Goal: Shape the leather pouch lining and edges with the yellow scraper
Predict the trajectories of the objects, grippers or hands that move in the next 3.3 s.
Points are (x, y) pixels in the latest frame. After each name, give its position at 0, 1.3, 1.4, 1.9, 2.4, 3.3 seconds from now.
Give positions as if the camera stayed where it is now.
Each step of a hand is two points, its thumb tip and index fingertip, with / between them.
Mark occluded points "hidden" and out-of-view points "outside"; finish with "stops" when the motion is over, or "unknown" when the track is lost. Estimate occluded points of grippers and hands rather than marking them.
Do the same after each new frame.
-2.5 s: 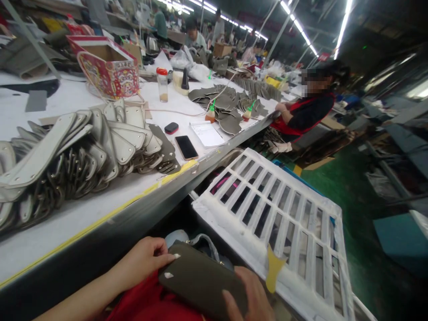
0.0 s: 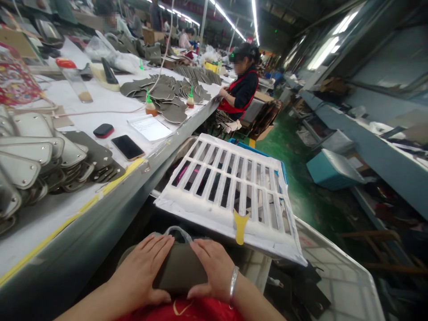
olive leather pouch: (175, 267) (165, 267) (166, 266) (170, 271) (171, 276) (167, 273)
left hand: (161, 299)/(172, 242) (211, 295)/(212, 250) (214, 290)/(214, 249) (216, 278)/(215, 251) (194, 315)/(197, 253) (146, 315)/(151, 279)
right hand: (187, 298)/(190, 244) (220, 277)/(215, 253) (220, 274)/(215, 252) (221, 270)/(214, 251) (219, 263)/(221, 240) (176, 312)/(173, 277)

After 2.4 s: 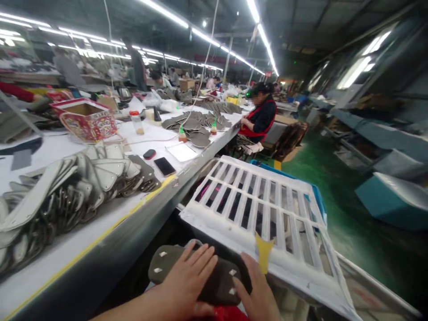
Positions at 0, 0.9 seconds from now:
left hand: (213, 316)/(218, 260) (173, 304)/(178, 275)
right hand: (239, 278)/(240, 256) (197, 313)/(196, 279)

